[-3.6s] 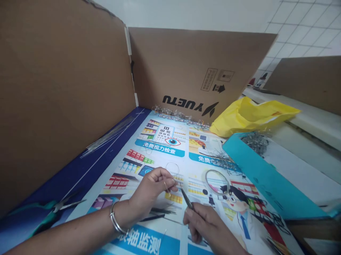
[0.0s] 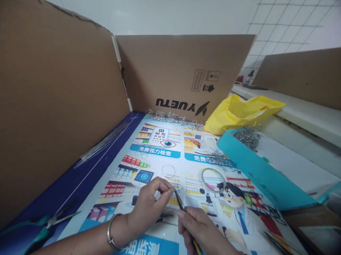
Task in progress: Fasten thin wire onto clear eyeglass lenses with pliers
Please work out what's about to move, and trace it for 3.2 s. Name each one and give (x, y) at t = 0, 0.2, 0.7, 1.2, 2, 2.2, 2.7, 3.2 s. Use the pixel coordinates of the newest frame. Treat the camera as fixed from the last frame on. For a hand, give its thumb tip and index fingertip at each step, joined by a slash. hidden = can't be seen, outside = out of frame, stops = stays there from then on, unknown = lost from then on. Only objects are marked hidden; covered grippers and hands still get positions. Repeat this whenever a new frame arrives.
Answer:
yellow-and-black needle-nose pliers: (181, 205) (181, 205) (181, 206) (182, 208) (182, 216) (182, 217) (182, 209) (182, 212)
clear eyeglass lens with wire: (173, 190) (173, 190) (173, 190) (173, 190) (168, 202) (167, 204) (172, 194) (173, 196)
left hand: (169, 189)/(168, 192) (169, 189)/(168, 193) (170, 189)/(168, 194) (172, 191)/(177, 195) (164, 198)/(167, 208) (163, 199)/(164, 210) (166, 196)/(168, 202) (169, 197)/(171, 203)
right hand: (177, 209)/(179, 231) (177, 210)/(180, 232) (177, 210)/(179, 233) (177, 217)/(177, 230) (183, 229)/(176, 235) (184, 228)/(177, 234) (179, 221)/(178, 233) (178, 228)/(172, 231)

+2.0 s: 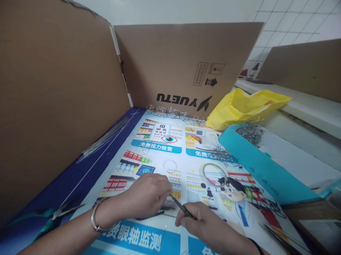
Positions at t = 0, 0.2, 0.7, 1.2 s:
yellow-and-black needle-nose pliers: (183, 209) (183, 210) (183, 202) (183, 205)
clear eyeglass lens with wire: (169, 196) (168, 197) (173, 188) (175, 190)
right hand: (185, 221)/(177, 227) (185, 220)/(179, 225) (180, 214)/(179, 225) (180, 220)/(174, 223)

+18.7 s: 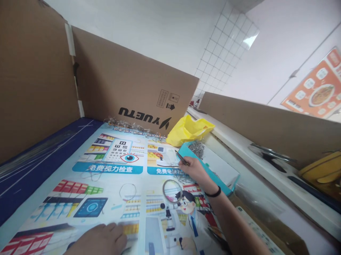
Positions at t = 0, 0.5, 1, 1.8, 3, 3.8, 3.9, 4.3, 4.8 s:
yellow-and-black needle-nose pliers: (183, 160) (140, 228) (171, 164) (188, 157) (173, 159) (188, 156) (188, 157) (188, 162) (155, 189)
thin wire strand: hidden (129, 232) (131, 224) (133, 223) (133, 223) (134, 224) (134, 224) (134, 221) (129, 214)
right hand: (180, 166)/(180, 168) (143, 233)/(138, 231) (171, 169)/(172, 171) (188, 160)/(188, 163) (173, 161)/(175, 157) (184, 164)/(183, 163) (184, 165)/(183, 164) (189, 165)/(190, 167) (152, 194)/(154, 198)

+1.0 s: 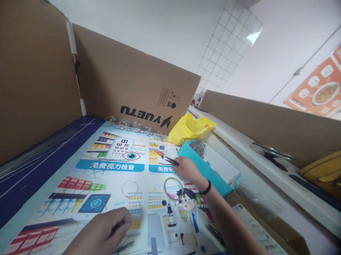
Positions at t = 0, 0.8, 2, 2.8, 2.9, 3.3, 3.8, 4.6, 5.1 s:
yellow-and-black needle-nose pliers: (173, 162) (190, 155) (174, 157) (190, 155) (189, 155) (190, 160) (157, 186) (136, 186) (134, 183)
clear eyeglass lens: (130, 188) (130, 188) (130, 188) (130, 188) (130, 188) (130, 188) (130, 188) (117, 192) (120, 194)
thin wire strand: (134, 219) (136, 218) (136, 218) (137, 219) (137, 219) (138, 216) (132, 210) (113, 193) (116, 194)
left hand: (130, 222)/(126, 236) (132, 223)/(125, 239) (128, 224)/(124, 236) (131, 222)/(124, 236) (133, 221)/(125, 237) (133, 220)/(125, 236) (126, 213)/(122, 226) (105, 193)/(108, 201) (109, 196)/(110, 202)
right hand: (172, 167)/(173, 169) (189, 158)/(190, 161) (175, 159)/(176, 155) (186, 162)/(184, 161) (186, 163)/(184, 162) (190, 163)/(192, 165) (155, 190)/(156, 195) (132, 192)/(135, 196) (125, 194)/(128, 194)

